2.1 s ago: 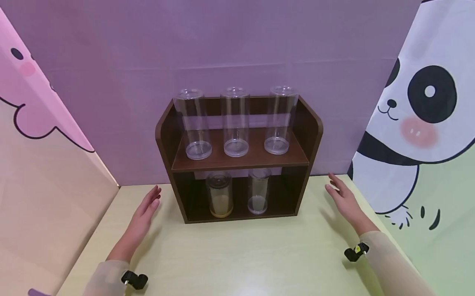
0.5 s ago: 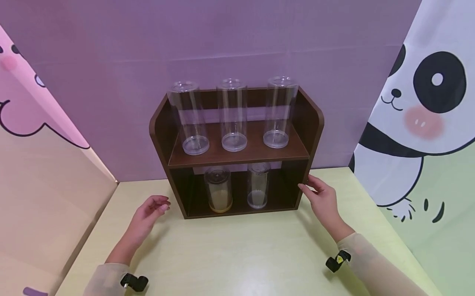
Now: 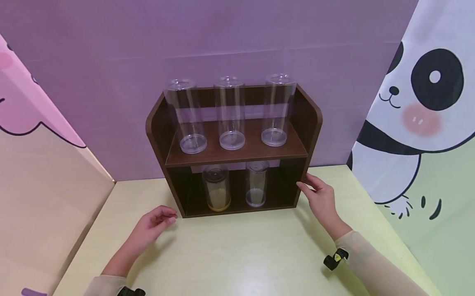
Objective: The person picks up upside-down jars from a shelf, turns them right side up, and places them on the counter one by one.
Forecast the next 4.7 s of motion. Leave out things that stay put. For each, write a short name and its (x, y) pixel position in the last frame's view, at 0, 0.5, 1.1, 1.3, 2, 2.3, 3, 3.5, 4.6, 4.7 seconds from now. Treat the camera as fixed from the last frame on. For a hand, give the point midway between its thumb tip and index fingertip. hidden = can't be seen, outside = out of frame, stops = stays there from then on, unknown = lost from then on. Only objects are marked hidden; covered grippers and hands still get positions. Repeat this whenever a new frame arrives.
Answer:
clear jar with yellow lid: (217, 188) (217, 188) (216, 188) (217, 188) (216, 188) (219, 191) (227, 204) (230, 212) (237, 214) (238, 215)
left hand: (171, 214) (200, 209) (207, 193) (208, 192) (211, 194) (212, 197) (219, 211) (224, 217) (229, 220) (230, 220)
right hand: (290, 177) (290, 177) (290, 176) (290, 176) (290, 176) (291, 176) (291, 177) (290, 176) (237, 200) (236, 201)

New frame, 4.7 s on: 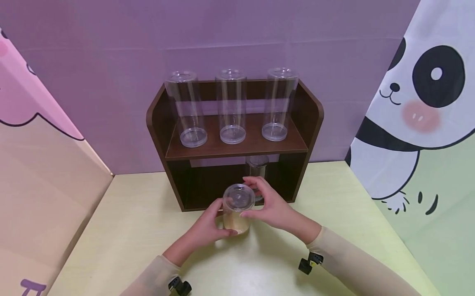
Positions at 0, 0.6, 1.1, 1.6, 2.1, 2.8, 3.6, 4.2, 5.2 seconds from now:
left hand: (229, 214) (230, 214) (229, 216) (224, 215) (215, 209) (212, 202) (209, 194) (222, 193) (226, 193)
right hand: (236, 196) (233, 197) (234, 194) (244, 193) (252, 196) (253, 201) (246, 211) (240, 217) (233, 220)

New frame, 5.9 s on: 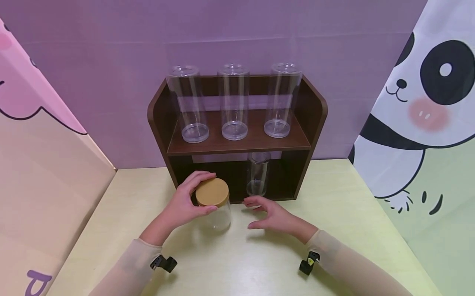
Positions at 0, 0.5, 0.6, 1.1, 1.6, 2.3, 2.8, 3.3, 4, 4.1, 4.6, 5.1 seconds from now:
clear jar with yellow lid: (215, 205) (198, 204) (195, 204) (192, 205) stops
left hand: (211, 190) (194, 189) (191, 189) (188, 190) (188, 193) (188, 193) (177, 186) (162, 171) (168, 163) stops
right hand: (239, 212) (241, 211) (241, 211) (241, 212) (241, 212) (241, 212) (241, 212) (241, 211) (243, 212) (243, 212) (254, 194) (255, 183)

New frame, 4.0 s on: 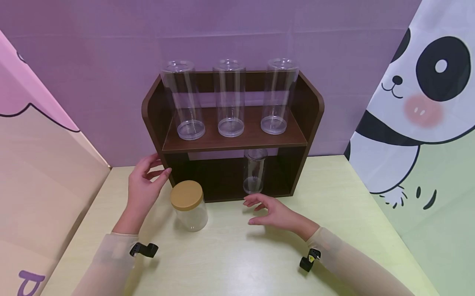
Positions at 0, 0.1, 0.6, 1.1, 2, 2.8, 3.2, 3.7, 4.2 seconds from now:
slim clear jar with clear lid: (254, 171) (254, 171) (254, 171) (254, 171) (254, 172) (253, 183) (252, 189) (254, 193) (250, 196)
left hand: (164, 161) (164, 161) (163, 161) (163, 161) (163, 161) (163, 161) (163, 161) (162, 162) (181, 170)
right hand: (239, 209) (239, 209) (251, 192) (252, 180) (247, 178) (246, 189) (246, 197) (247, 201) (243, 204)

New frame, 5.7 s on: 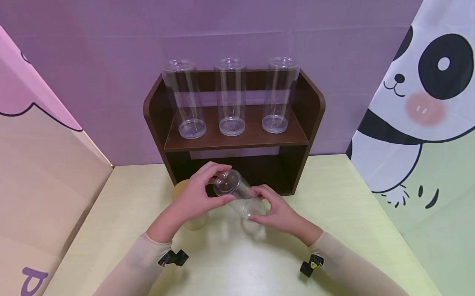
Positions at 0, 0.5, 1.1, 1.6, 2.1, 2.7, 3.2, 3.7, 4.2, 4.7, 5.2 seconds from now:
slim clear jar with clear lid: (240, 195) (244, 189) (249, 187) (250, 186) (245, 184) (245, 182) (252, 177) (257, 176) (260, 176) (259, 180) (256, 186)
left hand: (227, 182) (217, 184) (214, 191) (213, 191) (208, 190) (208, 187) (219, 190) (229, 195) (234, 198) (241, 202) (245, 205)
right hand: (241, 203) (250, 195) (258, 188) (259, 185) (262, 182) (265, 177) (270, 164) (269, 155) (267, 155) (262, 157) (253, 166)

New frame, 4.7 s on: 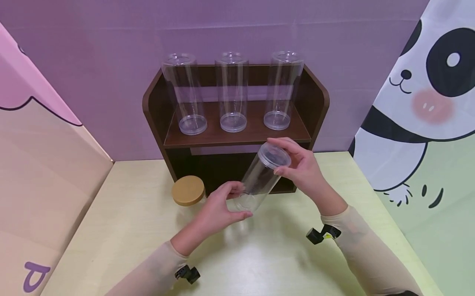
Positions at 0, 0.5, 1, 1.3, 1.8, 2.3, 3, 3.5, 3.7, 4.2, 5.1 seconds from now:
slim clear jar with clear lid: (260, 178) (257, 184) (255, 187) (255, 187) (254, 189) (253, 191) (243, 194) (234, 195) (231, 194) (222, 192) (221, 195)
left hand: (242, 199) (246, 203) (245, 204) (245, 205) (243, 203) (233, 196) (220, 186) (208, 180) (202, 178) (194, 174) (194, 174)
right hand: (263, 155) (254, 163) (249, 167) (249, 168) (248, 168) (247, 170) (235, 176) (225, 178) (222, 177) (212, 176) (211, 179)

